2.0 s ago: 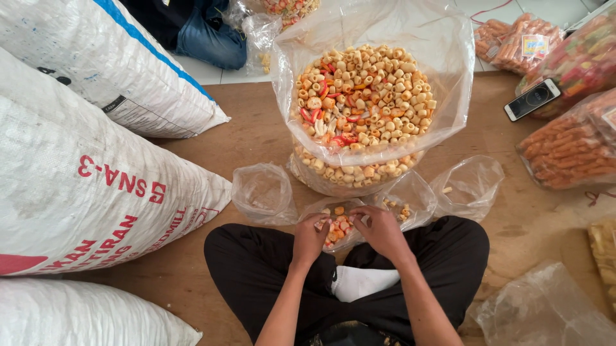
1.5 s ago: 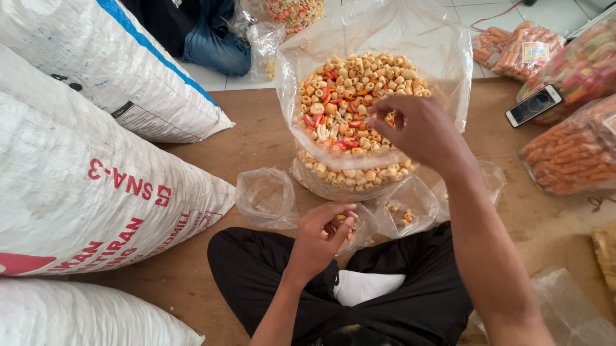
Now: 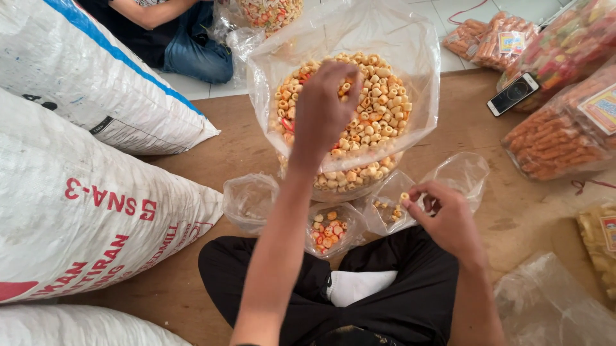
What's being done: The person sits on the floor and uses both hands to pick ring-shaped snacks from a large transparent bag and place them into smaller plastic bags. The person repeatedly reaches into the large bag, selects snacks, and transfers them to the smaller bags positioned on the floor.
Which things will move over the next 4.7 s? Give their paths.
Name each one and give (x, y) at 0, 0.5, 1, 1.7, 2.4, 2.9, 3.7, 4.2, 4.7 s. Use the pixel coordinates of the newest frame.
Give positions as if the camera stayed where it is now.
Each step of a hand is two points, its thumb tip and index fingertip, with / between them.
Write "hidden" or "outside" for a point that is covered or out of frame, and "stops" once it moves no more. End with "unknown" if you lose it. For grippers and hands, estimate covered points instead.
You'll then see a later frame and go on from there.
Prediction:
beige ring snack: (346, 86) (402, 208) (398, 211) hidden hidden hidden hidden hidden hidden
yellow-orange ring snack: hidden hidden hidden hidden (406, 107) (437, 178) hidden hidden hidden
left hand: (358, 79)/(359, 74) (405, 210)/(406, 207) (398, 214)/(398, 205) (377, 118)/(380, 113) (355, 90)/(363, 99) (365, 83)/(372, 93) (393, 203)/(388, 204) (424, 213)/(421, 212) (340, 108)/(348, 104)
right hand: (404, 202)/(408, 199) (403, 212)/(407, 205) (438, 180)/(442, 173) (384, 104)/(385, 102) (406, 113)/(410, 103) (437, 181)/(445, 176) (406, 203)/(408, 196) (440, 159)/(443, 149) (365, 107)/(365, 101)

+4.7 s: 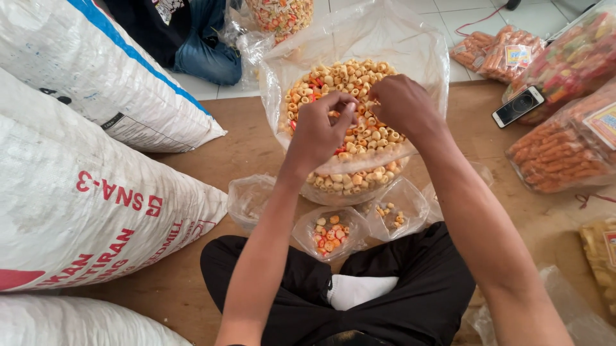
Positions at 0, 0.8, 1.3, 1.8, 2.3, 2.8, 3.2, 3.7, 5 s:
yellow-orange ring snack: hidden (383, 89) (423, 192) hidden hidden hidden hidden hidden hidden
left hand: (351, 107)/(359, 104) (362, 93)/(364, 99) (381, 119)/(376, 107) (392, 211)/(393, 207) (394, 213)/(393, 212) (420, 216)/(427, 204) (331, 107)/(331, 102) (319, 116)/(322, 118) (368, 129)/(359, 128)
right hand: (374, 109)/(373, 103) (385, 91)/(387, 89) (426, 194)/(429, 184) (398, 210)/(401, 206) (412, 207)/(412, 202) (451, 150)/(453, 140) (352, 126)/(353, 124) (356, 123)/(352, 114) (408, 131)/(415, 122)

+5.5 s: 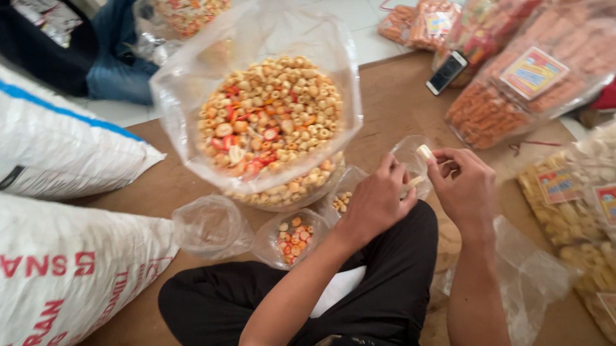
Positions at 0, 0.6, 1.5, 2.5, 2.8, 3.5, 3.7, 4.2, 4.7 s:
pale stick snack: hidden hidden hidden hidden (233, 120) (231, 121) (235, 121) (302, 125) (427, 152)
pale stick snack: hidden hidden hidden hidden hidden hidden hidden (346, 108) (430, 137)
left hand: (414, 194)/(403, 186) (409, 174)/(398, 172) (287, 117)/(287, 115) (223, 127)/(228, 122) (225, 132)/(225, 119) (226, 130)/(227, 119) (232, 131)/(231, 119) (310, 129)/(310, 116) (430, 161)/(432, 147)
right hand: (430, 161)/(436, 153) (425, 173)/(429, 169) (302, 122)/(298, 114) (248, 149)/(253, 145) (259, 149)/(252, 136) (250, 144)/(250, 142) (254, 133)/(256, 129) (354, 115)/(358, 110) (436, 144)/(441, 143)

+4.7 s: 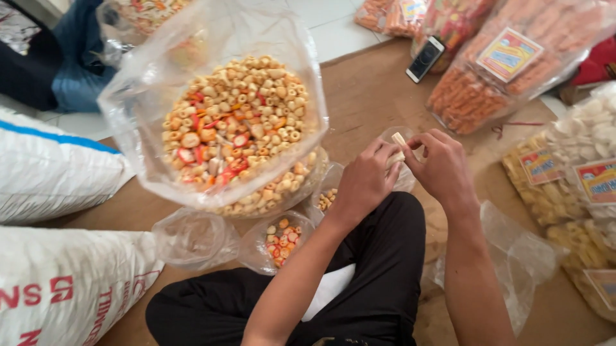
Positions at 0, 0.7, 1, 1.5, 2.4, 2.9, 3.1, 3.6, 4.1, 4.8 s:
pale stick snack: (396, 158) (379, 169) hidden hidden hidden hidden hidden hidden hidden hidden
pale stick snack: hidden hidden hidden hidden (223, 125) (247, 126) (271, 142) (382, 167) hidden hidden
pale stick snack: hidden hidden hidden hidden hidden (216, 139) (225, 156) (370, 183) (379, 174) hidden
left hand: (399, 167)/(401, 152) (390, 166)/(379, 159) (386, 171)/(385, 155) (231, 154)/(237, 137) (217, 153)/(222, 151) (215, 144)/(211, 139) (224, 161)/(217, 153) (368, 186)/(366, 180) (387, 172)/(386, 170) (388, 173)/(385, 168)
right hand: (406, 147)/(411, 146) (407, 165)/(410, 165) (407, 149)/(410, 145) (251, 132)/(247, 125) (234, 131)/(243, 127) (258, 138)/(259, 123) (282, 150)/(282, 142) (390, 175)/(392, 170) (407, 174)/(410, 167) (401, 178)/(403, 171)

